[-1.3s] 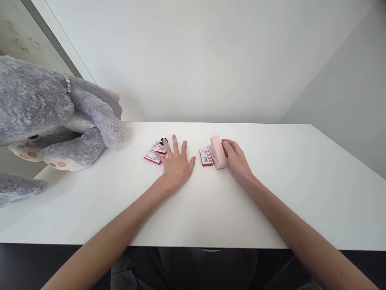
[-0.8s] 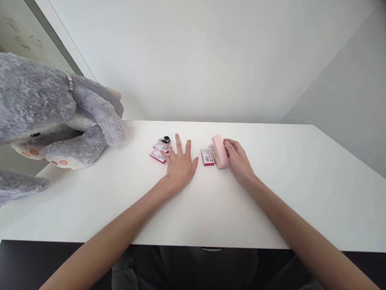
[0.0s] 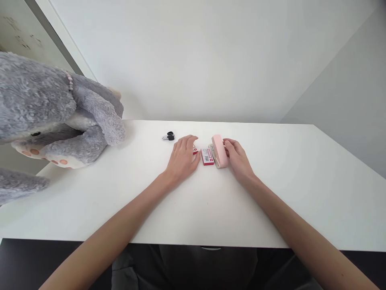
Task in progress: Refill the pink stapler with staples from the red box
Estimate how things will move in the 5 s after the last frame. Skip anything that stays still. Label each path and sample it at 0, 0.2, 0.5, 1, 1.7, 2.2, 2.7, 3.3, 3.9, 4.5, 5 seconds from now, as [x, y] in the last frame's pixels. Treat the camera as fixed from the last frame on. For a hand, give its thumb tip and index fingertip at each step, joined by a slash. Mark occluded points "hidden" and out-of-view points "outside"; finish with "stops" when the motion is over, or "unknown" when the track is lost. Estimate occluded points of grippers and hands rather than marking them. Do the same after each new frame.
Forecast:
red and white staple box: [194, 149] [193, 147] [192, 147] [205, 152] [208, 157] [212, 153] [212, 160] stops
red and white staple box: hidden hidden hidden [197, 156] [200, 158] [206, 154] [204, 156] [210, 155] stops
left hand: [199, 152]/[200, 140] [198, 152]/[195, 138] [197, 154]/[193, 139] [209, 160]/[206, 142] [211, 168]/[209, 147] [222, 168]/[211, 139] [196, 148]/[191, 142] [208, 148]/[201, 146] [212, 170]/[205, 143] stops

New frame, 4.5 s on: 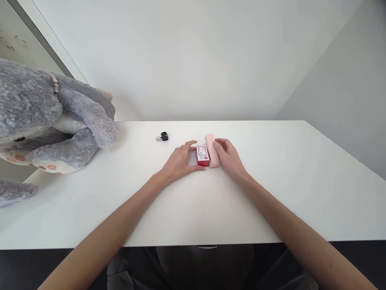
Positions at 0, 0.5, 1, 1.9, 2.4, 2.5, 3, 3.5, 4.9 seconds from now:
small black and silver clip: [163, 137] [163, 137] [163, 137] [188, 142] [197, 146] [197, 145] [200, 145] [201, 145] [225, 144]
pink stapler: [212, 151] [212, 151] [212, 151] [212, 151] [212, 151] [212, 151] [212, 151] [212, 151] [234, 149]
left hand: [206, 170]/[198, 143] [207, 171]/[199, 143] [178, 143]/[170, 130] [185, 152]/[190, 140] [187, 156]/[194, 138] [186, 155]/[191, 138] [188, 159]/[196, 141] [181, 154]/[185, 138] [176, 146]/[172, 138]
right hand: [214, 142]/[214, 141] [214, 142]/[214, 141] [214, 142]/[214, 142] [215, 142]/[214, 141] [215, 142]/[213, 142] [215, 142]/[213, 142] [214, 142]/[214, 142] [217, 141]/[218, 139] [193, 163]/[195, 156]

